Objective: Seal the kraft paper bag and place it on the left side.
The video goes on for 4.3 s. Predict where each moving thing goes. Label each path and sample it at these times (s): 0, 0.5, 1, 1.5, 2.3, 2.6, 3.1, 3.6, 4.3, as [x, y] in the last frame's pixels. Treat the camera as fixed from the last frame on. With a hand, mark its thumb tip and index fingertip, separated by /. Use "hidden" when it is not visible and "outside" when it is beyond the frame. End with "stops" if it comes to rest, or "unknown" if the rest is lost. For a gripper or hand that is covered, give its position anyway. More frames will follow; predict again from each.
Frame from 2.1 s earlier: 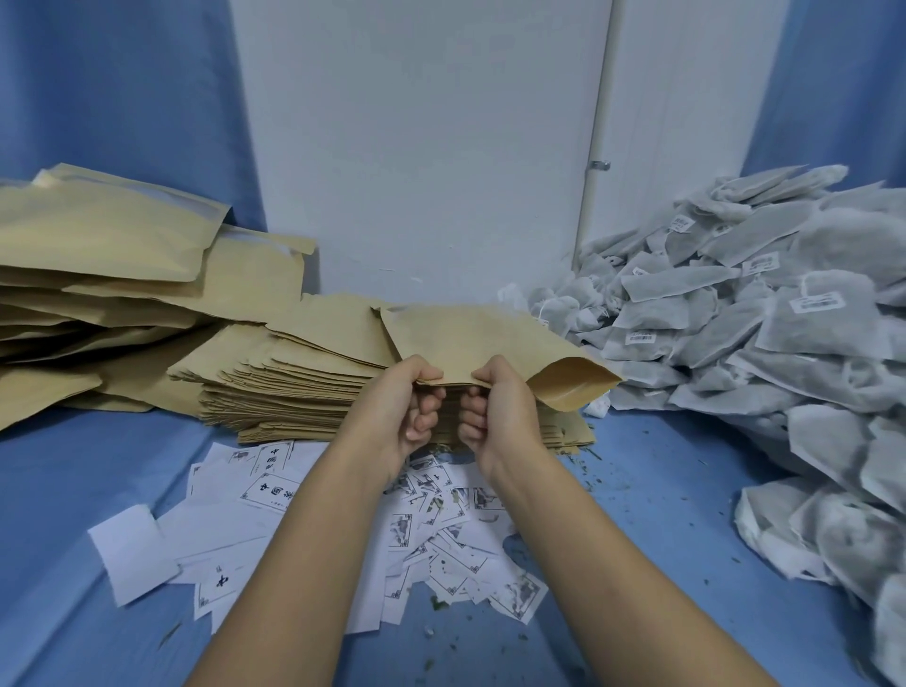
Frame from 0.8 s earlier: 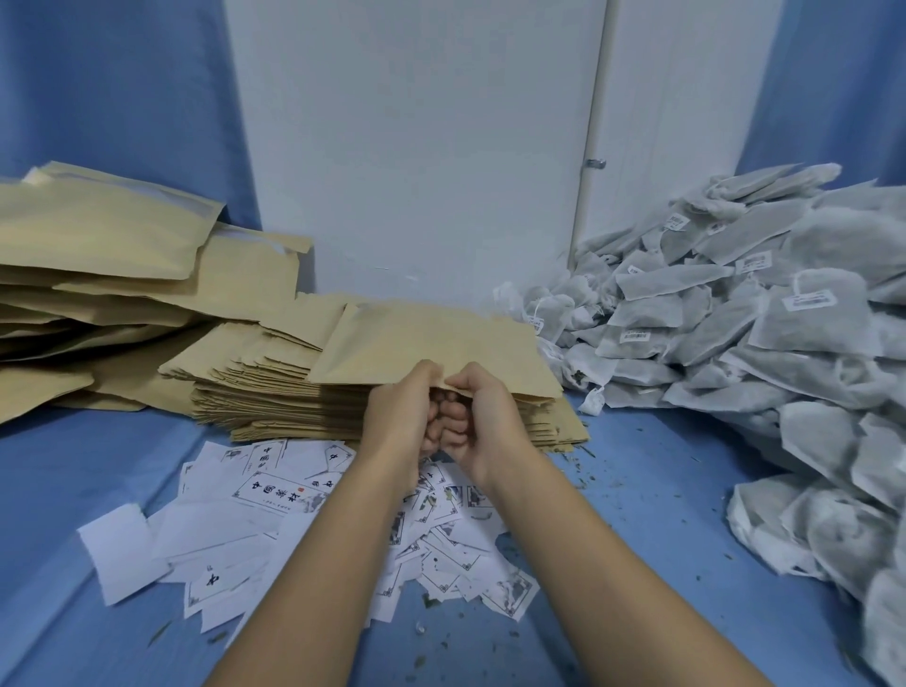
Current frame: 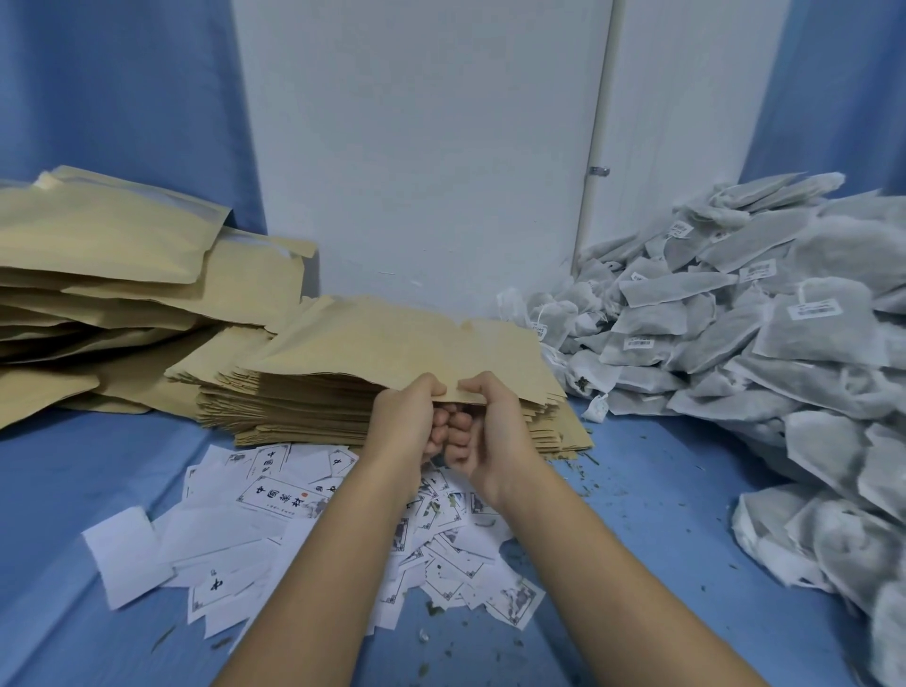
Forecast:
kraft paper bag: [379, 344] [359, 342] [396, 348] [407, 352] [167, 186] [88, 198] [48, 178] stops
kraft paper bag: hidden hidden hidden hidden [479, 364] [479, 364] [479, 364] [435, 355] [407, 356]
left hand: [442, 388]/[444, 404] [436, 393]/[441, 412] [421, 371]/[424, 393] [344, 373]/[349, 383] [129, 186]/[123, 168] [34, 220]/[47, 219] outside [311, 327]/[323, 309] [320, 352]/[330, 335]
right hand: [452, 393]/[449, 413] [440, 394]/[437, 409] [469, 381]/[481, 397] [469, 396]/[481, 408] [224, 217]/[225, 200] [130, 217]/[136, 216] [120, 220]/[119, 225] [365, 375]/[396, 375] [488, 388]/[458, 369]

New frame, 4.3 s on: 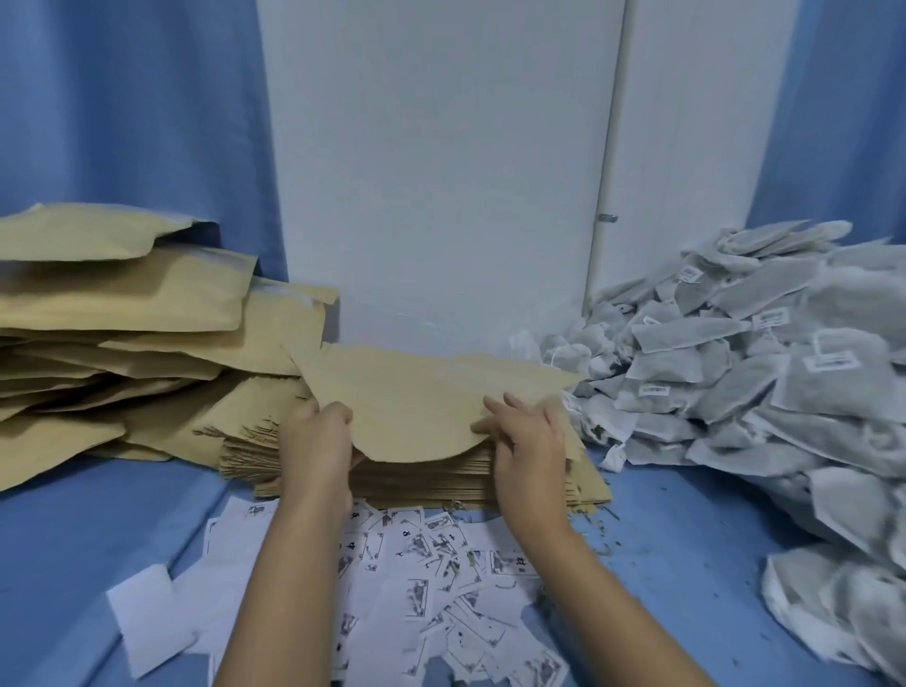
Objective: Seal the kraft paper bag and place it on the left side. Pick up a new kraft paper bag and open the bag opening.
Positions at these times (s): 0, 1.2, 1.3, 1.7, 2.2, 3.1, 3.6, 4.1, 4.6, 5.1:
kraft paper bag: [422, 401] [422, 389] [423, 389] [424, 392] [438, 388] [405, 314] [427, 388] [422, 376] [457, 380] [450, 394]
left hand: [341, 407]/[353, 392] [452, 424]/[464, 415] [454, 437]/[461, 425] [461, 419]/[475, 362] [456, 428]/[472, 355] [420, 390]/[459, 389] [422, 430]/[433, 413] [409, 414]/[347, 364] [378, 443]/[398, 381] [439, 379]/[435, 346]
right hand: [506, 441]/[475, 421] [460, 442]/[465, 431] [459, 446]/[458, 424] [459, 442]/[458, 432] [472, 437]/[462, 419] [491, 432]/[448, 364] [511, 424]/[480, 381] [520, 421]/[518, 366] [561, 445]/[532, 376] [515, 382]/[520, 367]

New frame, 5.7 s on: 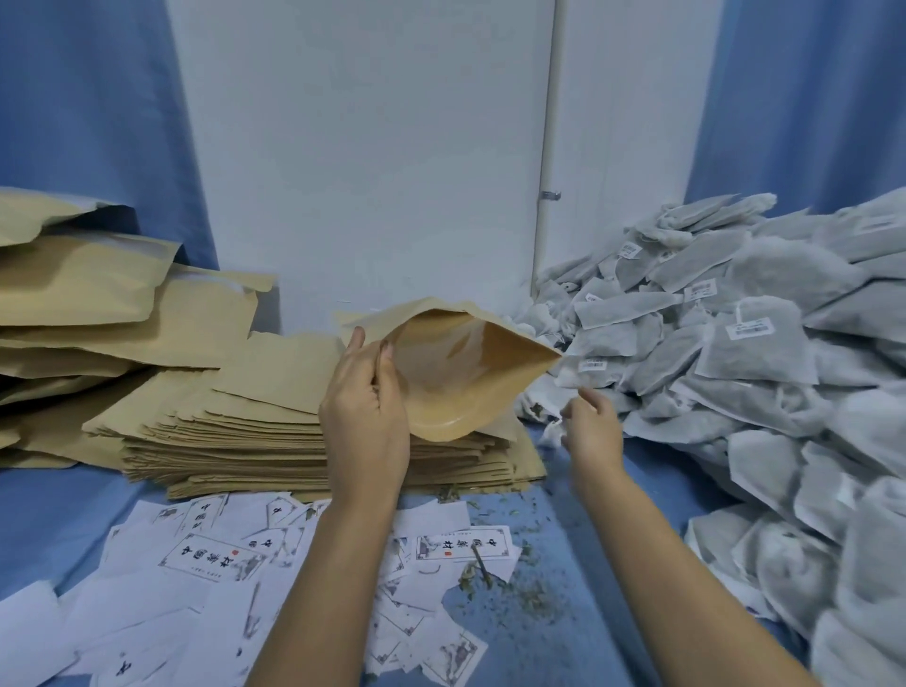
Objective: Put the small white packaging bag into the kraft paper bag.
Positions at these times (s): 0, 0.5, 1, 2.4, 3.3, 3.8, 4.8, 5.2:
kraft paper bag: [446, 364] [463, 366] [416, 365] [451, 353] [417, 319] [401, 355] [448, 358] [466, 357]
small white sachet: [602, 411] [601, 420] [472, 374] [447, 346] [410, 317] hidden hidden hidden
pair of small white sachets: hidden hidden hidden [603, 362] [542, 376] [480, 355] [466, 354] [460, 353]
left hand: [383, 351]/[389, 340] [393, 351]/[395, 337] [388, 367]/[389, 356] [408, 342]/[412, 336] [368, 319]/[368, 312] [385, 349]/[393, 351] [428, 356]/[433, 356] [428, 348]/[437, 352]
right hand: [573, 409]/[577, 386] [617, 398]/[606, 397] [520, 353]/[505, 357] [562, 391]/[589, 351] [584, 335]/[562, 349] [531, 322]/[496, 336] [445, 363]/[447, 385] [602, 399]/[633, 385]

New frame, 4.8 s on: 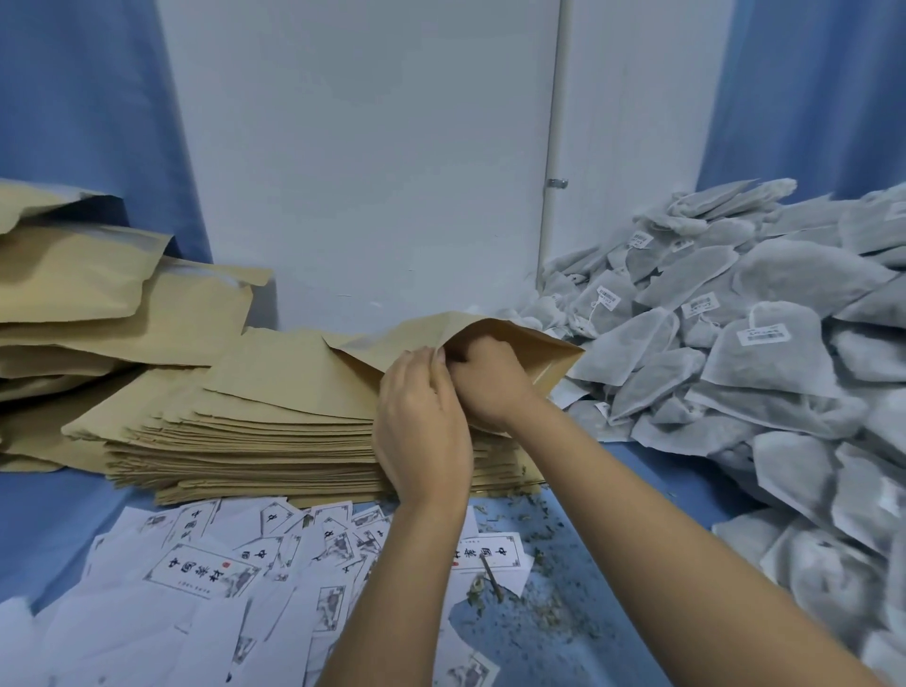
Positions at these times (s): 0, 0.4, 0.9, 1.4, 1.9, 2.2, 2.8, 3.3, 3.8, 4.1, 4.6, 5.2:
kraft paper bag: [453, 354] [472, 353] [474, 356] [475, 352] [473, 344] [473, 343] [448, 308] [411, 346] [437, 352] [430, 350] [428, 357] [423, 368]
pair of small white sachets: [472, 350] [465, 349] [467, 351] [468, 348] [466, 339] [465, 337] [424, 313] hidden hidden hidden hidden hidden
pair of small white sachets: [623, 353] [623, 353] [623, 353] [636, 358] [629, 346] [628, 347] [542, 354] [467, 345] hidden hidden hidden [401, 371]
left hand: [431, 352]/[437, 352] [431, 343]/[441, 348] [428, 344]/[443, 350] [426, 339]/[441, 350] [421, 330]/[432, 338] [418, 330]/[430, 333] [370, 292]/[382, 299] [393, 335]/[404, 339] [416, 353]/[422, 345] [402, 354]/[407, 345] [389, 358]/[395, 345] [353, 360]/[353, 361]
right hand: [449, 359]/[452, 383] [616, 397]/[648, 381] [633, 385]/[644, 371] [597, 383]/[661, 351] [592, 344]/[610, 338] [595, 356]/[619, 344] [537, 339]/[520, 316] [461, 329]/[445, 331] [429, 357]/[418, 378] [424, 350]/[427, 389] [417, 351]/[417, 382] [415, 467]/[383, 517]

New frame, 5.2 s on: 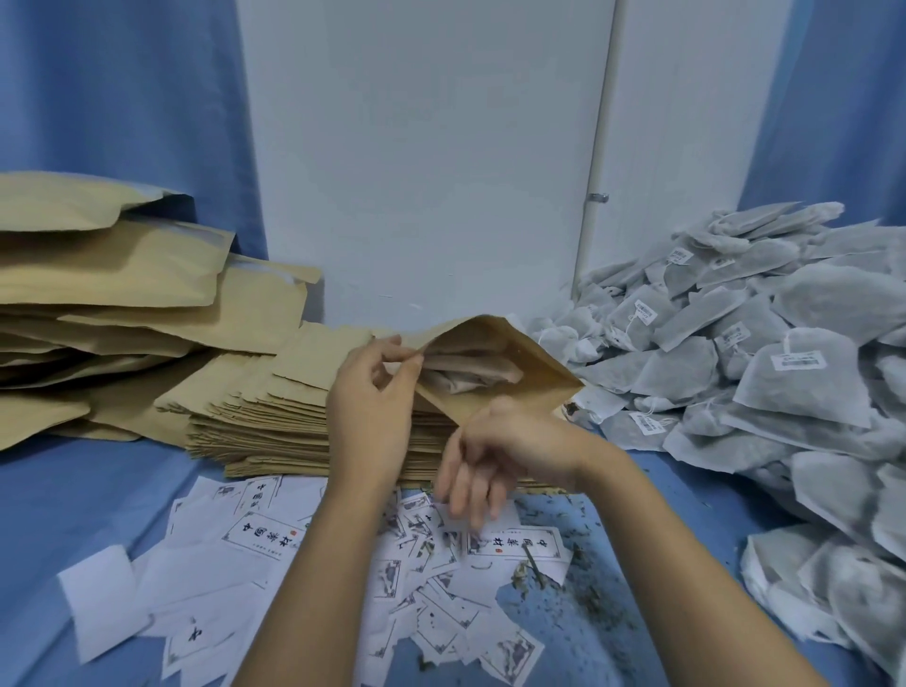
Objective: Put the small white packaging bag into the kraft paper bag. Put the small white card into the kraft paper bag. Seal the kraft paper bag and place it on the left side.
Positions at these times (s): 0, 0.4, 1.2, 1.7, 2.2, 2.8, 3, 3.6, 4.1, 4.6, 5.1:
kraft paper bag: [481, 365] [469, 376] [469, 365] [462, 369] [476, 359] [487, 370] [489, 370] [489, 371] [486, 371] [477, 370] [466, 373]
pair of small white sachets: [470, 365] [456, 370] [456, 366] [451, 366] [479, 365] [511, 365] [514, 366] [520, 374] [530, 378] hidden hidden
small white card: hidden [441, 537] [429, 463] [467, 388] hidden hidden hidden hidden hidden hidden hidden
left hand: [416, 355]/[419, 355] [404, 357]/[409, 347] [399, 355]/[402, 353] [412, 359]/[421, 355] [422, 356]/[428, 350] [437, 395]/[441, 413] [438, 399]/[433, 413] [444, 406]/[444, 424] [441, 408]/[426, 415] [423, 404]/[407, 411] [442, 398]/[435, 412]
right hand: [469, 456]/[441, 498] [435, 554]/[417, 483] [438, 430]/[434, 438] [497, 387]/[491, 392] [456, 370]/[475, 392] [443, 382]/[435, 414] [437, 396]/[435, 415] [453, 400]/[443, 418] [472, 398]/[465, 412] [484, 398]/[476, 413] [461, 406]/[453, 421]

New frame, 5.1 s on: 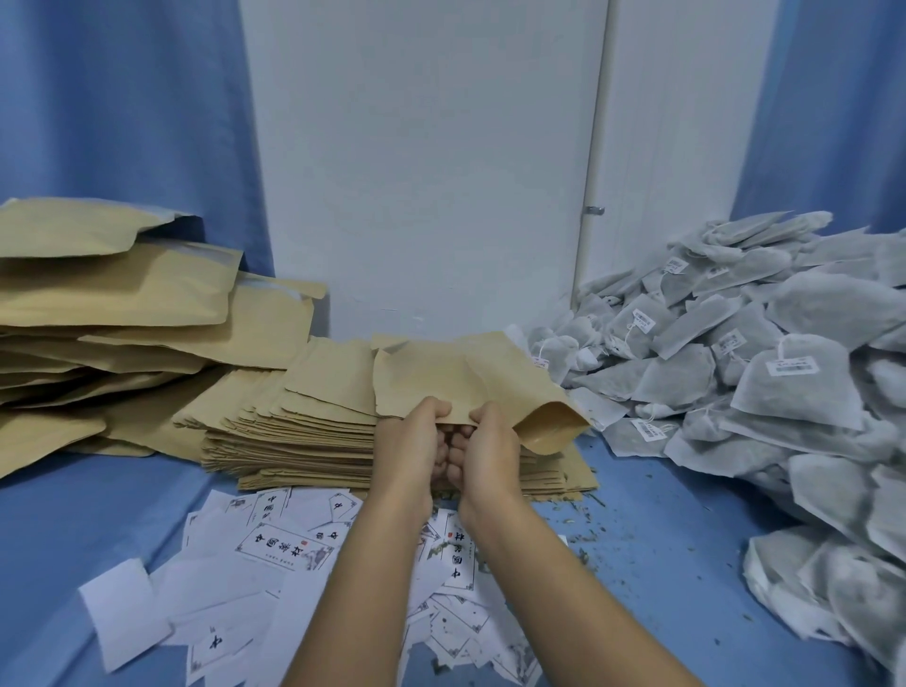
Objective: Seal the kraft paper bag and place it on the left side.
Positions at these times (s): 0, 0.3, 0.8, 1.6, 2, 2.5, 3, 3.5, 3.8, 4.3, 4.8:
kraft paper bag: [471, 384] [469, 383] [441, 380] [385, 380] [373, 372] [375, 379] [414, 380] [412, 382] [374, 381] [163, 204] [33, 191]
left hand: [449, 409]/[443, 422] [447, 405]/[444, 421] [409, 402]/[406, 421] [449, 416]/[448, 432] [432, 421]/[437, 438] [422, 412]/[425, 430] [374, 411]/[378, 429] [310, 408]/[337, 422] [362, 402]/[352, 390] [174, 259]/[163, 240] [37, 223]/[59, 221]
right hand: [467, 416]/[460, 431] [482, 416]/[480, 426] [471, 417]/[475, 426] [453, 420]/[451, 433] [440, 424]/[444, 440] [437, 407]/[433, 429] [481, 414]/[489, 428] [478, 424]/[490, 436] [442, 420]/[442, 435] [275, 308]/[272, 288] [143, 223]/[148, 224]

